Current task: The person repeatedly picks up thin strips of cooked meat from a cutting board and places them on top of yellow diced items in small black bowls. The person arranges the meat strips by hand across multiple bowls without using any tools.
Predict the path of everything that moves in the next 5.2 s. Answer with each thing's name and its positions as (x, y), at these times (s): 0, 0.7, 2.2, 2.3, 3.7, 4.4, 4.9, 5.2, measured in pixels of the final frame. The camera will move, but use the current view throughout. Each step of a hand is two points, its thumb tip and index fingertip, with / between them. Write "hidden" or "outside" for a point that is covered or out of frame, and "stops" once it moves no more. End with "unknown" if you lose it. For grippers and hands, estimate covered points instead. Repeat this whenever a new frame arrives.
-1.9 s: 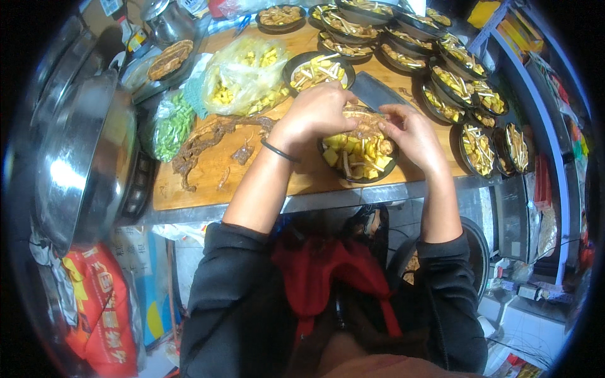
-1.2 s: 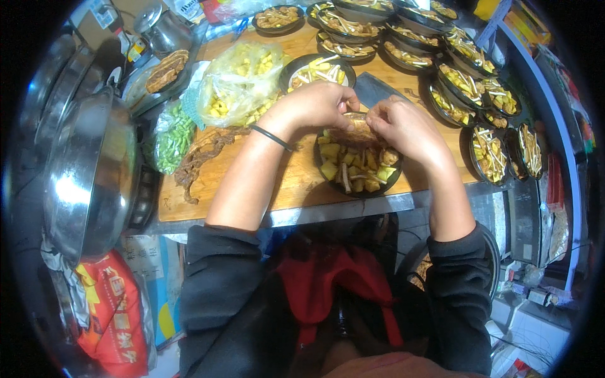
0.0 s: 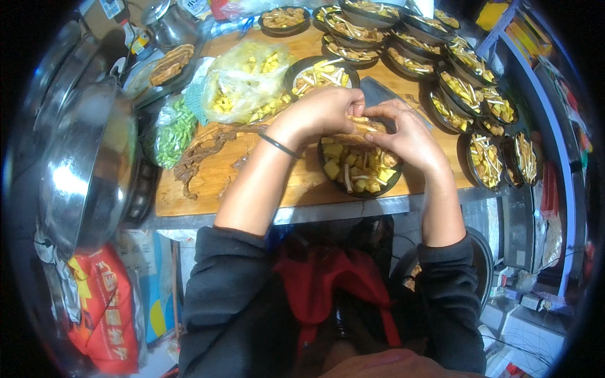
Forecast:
brown cooked pork slices: (362, 129) (359, 129) (349, 133) stops
yellow potato chunk: hidden hidden (282, 70) (344, 96) (360, 121) stops
left hand: (351, 131)/(353, 113) (357, 130)/(354, 118) (282, 85)/(288, 71) (341, 107)/(349, 95) (360, 117)/(365, 113) (364, 109)/(368, 108) (371, 123)/(381, 114) (367, 122)/(374, 116)
right hand: (370, 135)/(370, 113) (371, 134)/(373, 120) (370, 138)/(367, 126) stops

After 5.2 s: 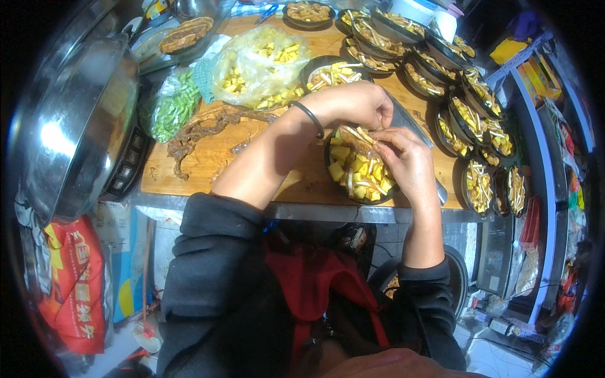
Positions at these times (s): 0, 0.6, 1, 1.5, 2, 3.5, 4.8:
left hand: (375, 130)/(382, 125) (375, 122)/(383, 118) (377, 118)/(378, 115) (365, 131)/(364, 121) (367, 123)/(365, 120) (359, 126)/(364, 122) (373, 127)/(370, 123)
right hand: (377, 148)/(375, 136) (380, 144)/(378, 132) (379, 135)/(380, 124) (378, 131)/(381, 121) (378, 130)/(383, 129) (375, 153)/(379, 140) (375, 153)/(377, 141)

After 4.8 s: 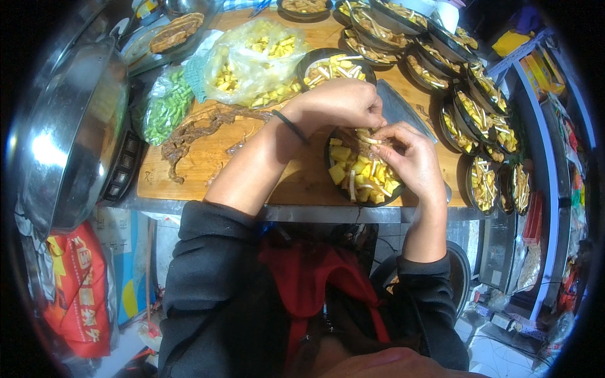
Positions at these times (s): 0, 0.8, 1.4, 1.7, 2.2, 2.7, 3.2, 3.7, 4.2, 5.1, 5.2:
brown cooked pork slices: (362, 145) (362, 144) (361, 145) (361, 145) (361, 144) (364, 142) (367, 136) (374, 139) stops
left hand: (375, 123)/(371, 118) (378, 121)/(378, 116) (357, 124)/(367, 118) (354, 125)/(363, 119) (365, 125)/(371, 125) (371, 120)/(369, 115) (363, 122)/(363, 115) (370, 123)/(374, 118) (368, 117)/(373, 112) (363, 122)/(360, 120) (360, 118)/(357, 117)
right hand: (377, 151)/(379, 138) (378, 150)/(380, 138) (378, 149)/(380, 137) (378, 149)/(380, 138) (377, 149)/(379, 138) (378, 143)/(382, 132) (379, 127)/(382, 121) (386, 137)/(389, 129) (384, 133)/(385, 125) (381, 120)/(380, 117) (397, 113)/(393, 111)

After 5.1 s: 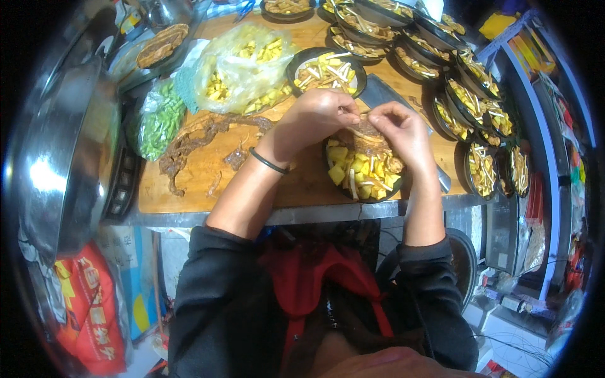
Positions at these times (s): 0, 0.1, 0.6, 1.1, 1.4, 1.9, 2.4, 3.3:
brown cooked pork slices: (367, 135) (368, 132) (368, 134) (363, 133) (365, 133) (367, 133) (364, 134) (380, 145)
left hand: (357, 120)/(353, 117) (354, 116)/(351, 115) (356, 115)/(356, 112) (346, 109)/(346, 107) (357, 122)/(355, 116) (357, 118)/(351, 115) (359, 116)/(356, 114) (361, 186)/(381, 130)
right hand: (374, 115)/(373, 113) (390, 107)/(386, 105) (379, 121)/(377, 117) (367, 120)/(371, 118) (369, 124)/(374, 120) (369, 121)/(374, 121) (366, 122)/(370, 117) (375, 197)/(375, 186)

